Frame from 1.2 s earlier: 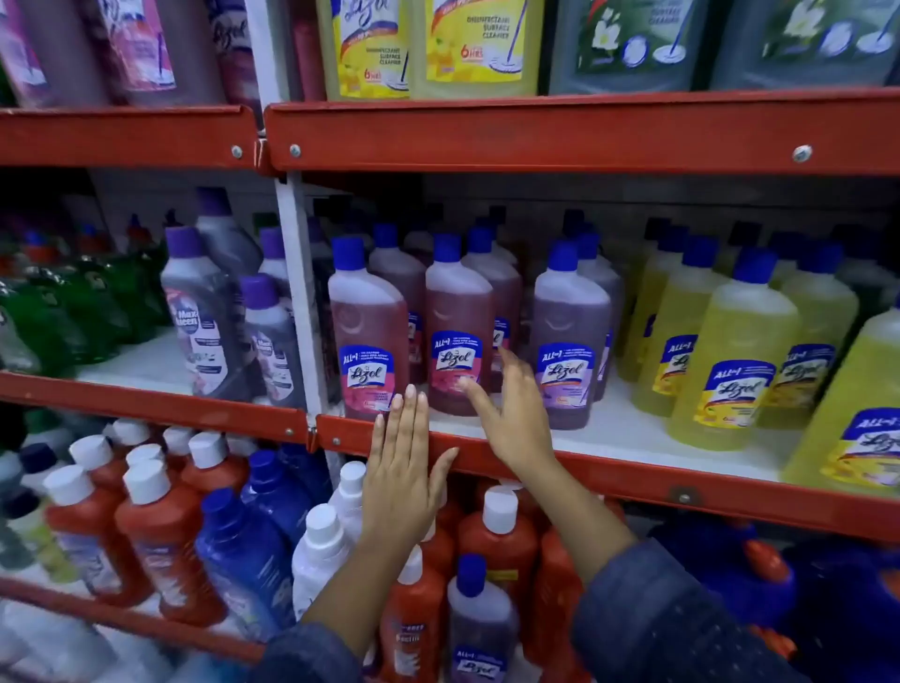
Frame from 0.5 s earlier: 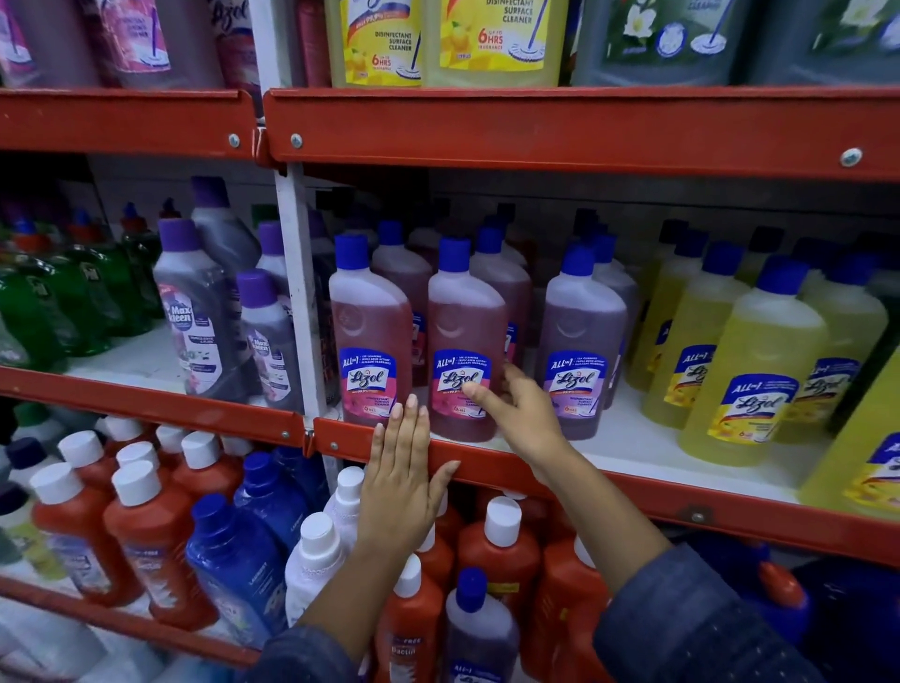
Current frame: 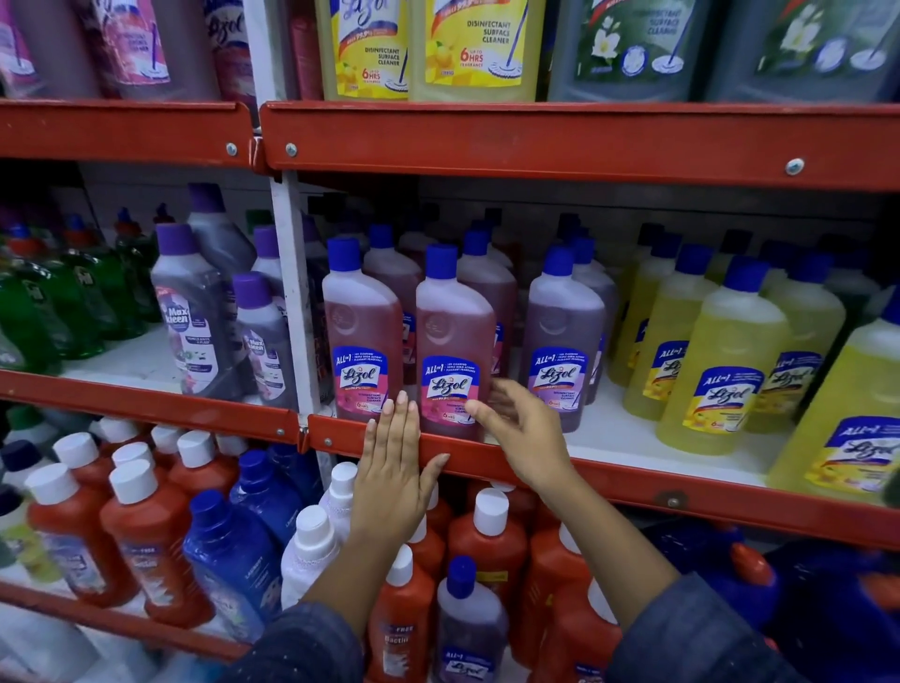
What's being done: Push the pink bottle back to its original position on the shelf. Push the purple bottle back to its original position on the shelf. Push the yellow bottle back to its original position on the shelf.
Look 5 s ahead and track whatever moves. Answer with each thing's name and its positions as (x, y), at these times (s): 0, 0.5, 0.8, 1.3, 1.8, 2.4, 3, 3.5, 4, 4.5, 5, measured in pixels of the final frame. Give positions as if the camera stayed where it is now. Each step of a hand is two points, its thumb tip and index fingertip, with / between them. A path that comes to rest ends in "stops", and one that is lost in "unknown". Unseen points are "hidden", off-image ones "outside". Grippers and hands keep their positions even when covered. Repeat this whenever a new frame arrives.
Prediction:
purple Lizol bottle with blue cap: (562, 346) (559, 347) (557, 342) (570, 363) (565, 363) (565, 363) (565, 363) (565, 363) (565, 363) (567, 364) (591, 365)
yellow Lizol bottle with blue cap: (726, 365) (726, 365) (726, 365) (726, 365) (725, 363) (734, 381) (733, 383) (730, 384) stops
left hand: (441, 445)/(407, 401) (441, 445)/(408, 402) (438, 436)/(404, 390) (445, 444)/(412, 399) (441, 446)/(407, 399) (441, 447)/(407, 400) (700, 455)/(654, 394) (724, 432)/(688, 401) (714, 423)/(696, 405) (546, 389)/(519, 366) (570, 402)/(557, 373)
right hand: (469, 402)/(479, 381) (560, 377)/(573, 362) (556, 376)/(564, 360) (572, 400)/(579, 384) (665, 376)/(777, 371) (672, 411)/(791, 397) (758, 423)/(776, 406) (777, 448)/(752, 410) (784, 452)/(761, 414) (591, 419)/(597, 381) (613, 423)/(620, 381)

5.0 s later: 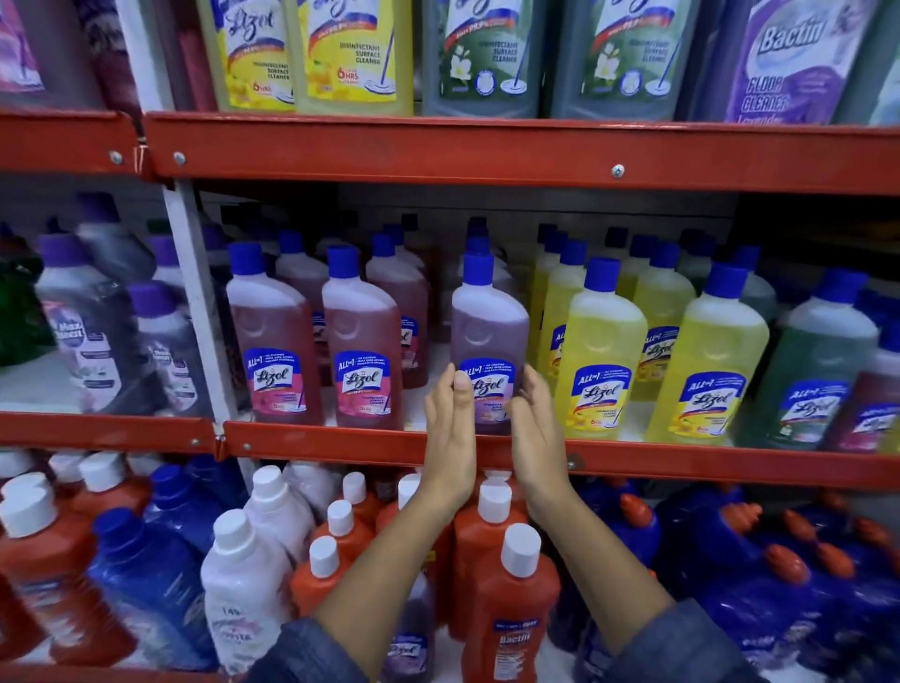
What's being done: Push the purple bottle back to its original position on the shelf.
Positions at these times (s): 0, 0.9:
left hand: (462, 380)/(460, 359) (325, 351)/(325, 341)
right hand: (507, 398)/(516, 362) (380, 387)/(397, 353)

